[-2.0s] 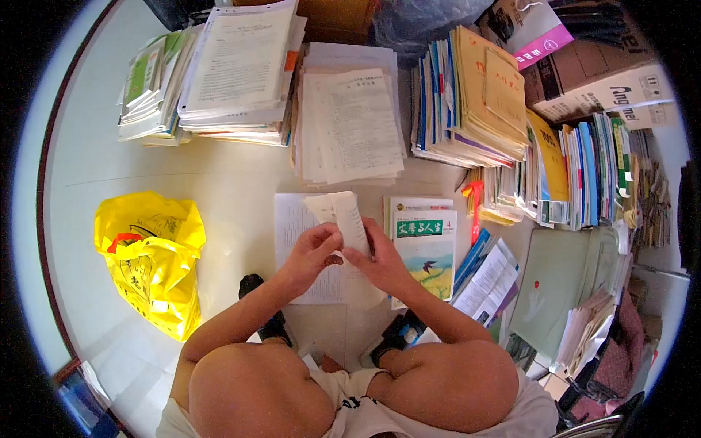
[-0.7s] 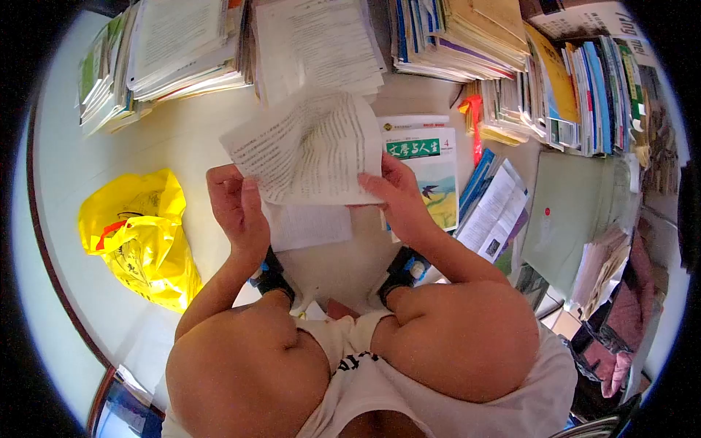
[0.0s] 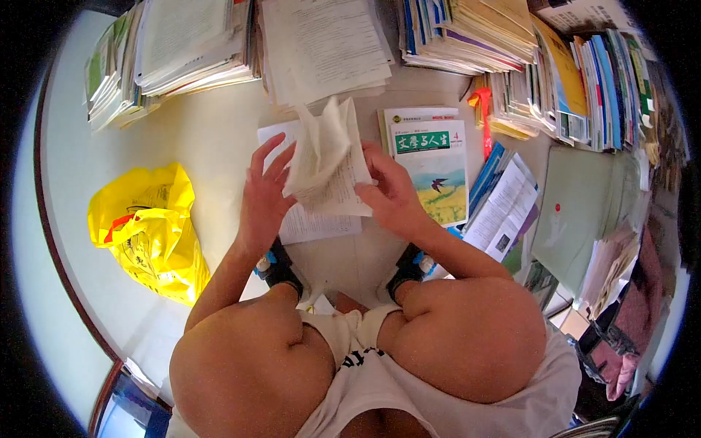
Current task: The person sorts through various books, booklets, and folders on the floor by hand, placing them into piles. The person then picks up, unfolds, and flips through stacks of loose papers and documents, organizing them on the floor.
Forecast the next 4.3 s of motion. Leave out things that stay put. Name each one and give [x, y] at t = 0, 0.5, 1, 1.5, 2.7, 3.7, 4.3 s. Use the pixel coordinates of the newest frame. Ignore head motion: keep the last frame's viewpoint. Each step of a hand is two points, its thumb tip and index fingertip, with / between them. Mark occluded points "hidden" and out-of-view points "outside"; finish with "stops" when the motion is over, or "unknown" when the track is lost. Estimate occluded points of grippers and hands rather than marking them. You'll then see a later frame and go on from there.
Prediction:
large creased exam paper: [326, 162] [319, 171] [321, 134] [314, 130] [342, 143] [316, 168] [308, 146]
left hand: [264, 166]/[276, 138] [301, 175]/[309, 151] [244, 130]/[273, 126] [257, 117]/[258, 117] [199, 132]/[205, 127] [207, 119]/[228, 92] [224, 124]/[240, 103]
right hand: [354, 190]/[352, 169] [352, 191]/[353, 181] [379, 121]/[363, 116] [392, 90]/[373, 101] [454, 82]/[454, 84] [389, 90]/[389, 84] [353, 159]/[363, 94]

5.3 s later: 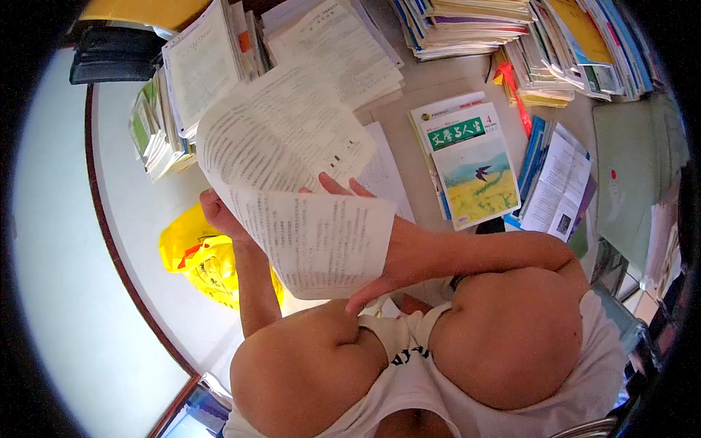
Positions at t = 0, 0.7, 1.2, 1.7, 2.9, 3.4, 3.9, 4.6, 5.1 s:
large creased exam paper: [294, 181] [294, 190] [333, 151] [339, 159] [328, 171] [329, 179] [353, 159] [338, 209] [352, 215]
left hand: [214, 189]/[229, 168] [216, 190]/[229, 160] [256, 166]/[248, 138] [274, 160]/[268, 151] [284, 184]/[280, 158] [265, 171]/[289, 153] [333, 187]/[328, 169] [318, 171]/[323, 171] [336, 179]/[339, 177]
right hand: [352, 307]/[304, 236] [353, 239]/[336, 207] [399, 137]/[393, 127] [410, 132]/[419, 110] [395, 164]/[394, 150] [374, 166]/[373, 153] [390, 158]/[406, 110] [372, 232]/[364, 230] [405, 218]/[394, 207]

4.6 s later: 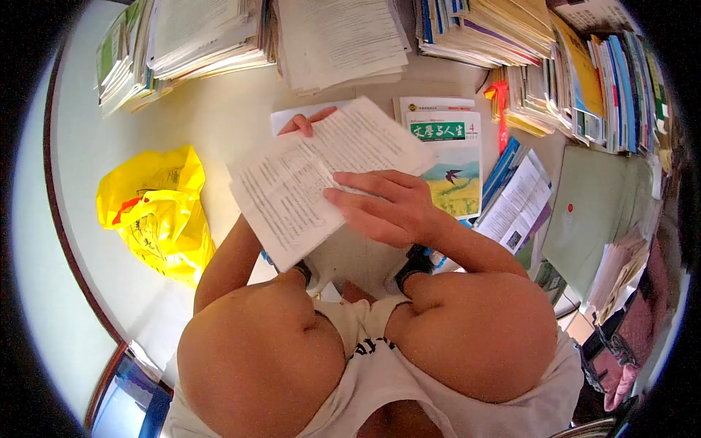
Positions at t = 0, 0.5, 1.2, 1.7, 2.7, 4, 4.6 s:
large creased exam paper: [323, 181] [338, 191] [469, 174] [467, 161] stops
cream printed exam paper: [340, 35] [340, 35] [340, 35] [340, 35] [344, 24] [359, 111] [367, 111]
left hand: [302, 133]/[306, 135] [321, 146]/[322, 145] [388, 220]/[391, 213] [356, 176]/[360, 172] [322, 92]/[330, 63] [319, 120]/[321, 99] [307, 134]/[310, 111]
right hand: [357, 213]/[352, 210] [387, 205]/[384, 191] [477, 171]/[489, 157] [488, 160]/[502, 142] [404, 49]/[408, 39] [407, 119]/[406, 110] [424, 119]/[418, 101]

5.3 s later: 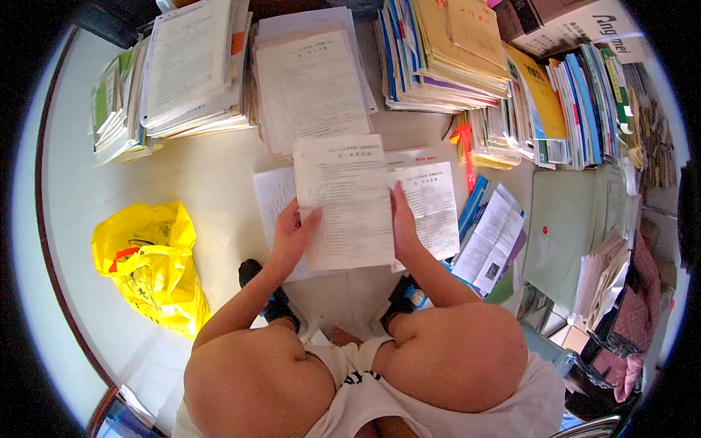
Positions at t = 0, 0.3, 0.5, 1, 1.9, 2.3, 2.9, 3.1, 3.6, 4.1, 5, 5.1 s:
cream printed exam paper: [344, 203] [352, 215] [381, 242] [406, 231] [309, 243] [305, 240] [306, 244] [303, 246] [280, 226] stops
cream printed exam paper: [312, 85] [312, 85] [312, 85] [312, 85] [312, 85] [305, 88] [338, 79] [395, 123] [409, 162] [334, 200] [304, 219] [303, 219]
cream printed exam paper: hidden hidden hidden hidden hidden hidden [226, 101] [226, 101] [226, 101] [226, 101] [289, 90] [288, 90]
left hand: [322, 212]/[320, 199] [330, 233]/[327, 216] [344, 251]/[344, 233] [382, 243]/[383, 229] [298, 249]/[300, 241] [302, 251]/[298, 235] [300, 254]/[296, 244] [283, 245]/[274, 232] [310, 222]/[309, 208] [315, 211]/[311, 181] [284, 234]/[294, 226] [284, 234]/[294, 226]
right hand: [391, 186]/[370, 185] [385, 218]/[380, 211] [406, 237]/[405, 229] [433, 230]/[428, 220] [365, 150]/[374, 133] [327, 89]/[351, 63] [384, 73]/[394, 78] [428, 122]/[429, 127] [388, 162]/[366, 184] [361, 174]/[358, 179] [339, 86]/[361, 72] [339, 86]/[361, 72]

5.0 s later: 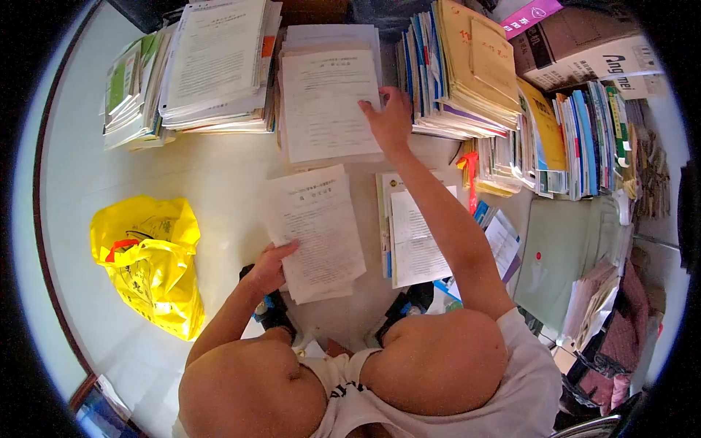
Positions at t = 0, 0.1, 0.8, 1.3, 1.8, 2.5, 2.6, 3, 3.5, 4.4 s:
cream printed exam paper: [318, 230] [317, 230] [320, 239] [316, 232] [322, 257] [325, 236] [323, 248] [328, 238] [318, 235] [305, 249]
cream printed exam paper: [331, 104] [331, 105] [343, 117] [359, 230] [352, 242] [334, 292] [333, 299] [336, 293] [330, 284] [335, 282]
left hand: [297, 243]/[305, 236] [297, 243]/[306, 236] [294, 249]/[305, 239] [292, 232]/[290, 224] [293, 244]/[297, 241] [302, 288]/[299, 285] [298, 281]/[295, 277] [312, 300]/[314, 294] [310, 284]/[308, 274] [307, 280]/[301, 274]
right hand: [363, 104]/[385, 93] [363, 104]/[385, 93] [397, 123]/[402, 117] [366, 228]/[363, 220] [355, 248]/[351, 243] [361, 280]/[363, 269] [358, 287]/[360, 275] [365, 273]/[369, 264] [357, 267]/[360, 262] [337, 252]/[345, 237]

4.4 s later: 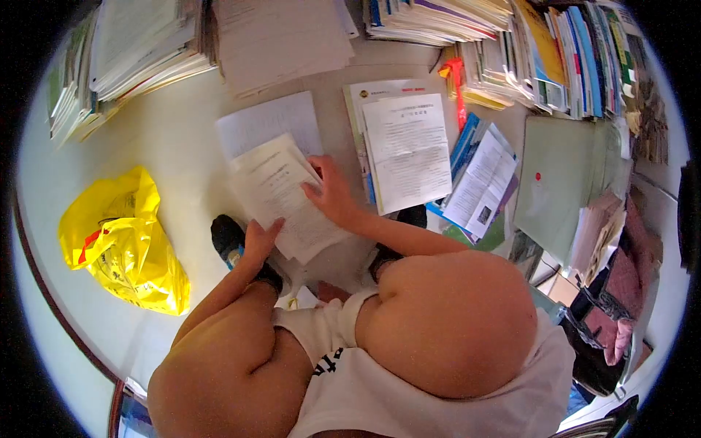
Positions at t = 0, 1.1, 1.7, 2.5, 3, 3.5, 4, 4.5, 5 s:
large creased exam paper: [407, 151] [420, 164] [445, 158] [448, 169] [411, 175] [400, 177] stops
bundle of beige papers: [283, 42] [283, 42] [283, 42] [283, 42] [283, 42] [283, 42] outside outside outside
white printed sheets: outside outside outside outside outside outside outside outside [259, 5]
left hand: [281, 220]/[275, 215] [366, 205]/[384, 171] [364, 204]/[384, 169] [415, 176]/[425, 137] [378, 191]/[377, 185] [258, 101]/[256, 99] [234, 108]/[242, 106] [227, 82]/[221, 69] [231, 39]/[231, 30]
right hand: [306, 183]/[312, 163] [445, 146]/[455, 135] [466, 150]/[472, 142] [466, 165]/[459, 148] [435, 165]/[439, 152] [326, 75]/[318, 36] [313, 28]/[304, 10] outside outside

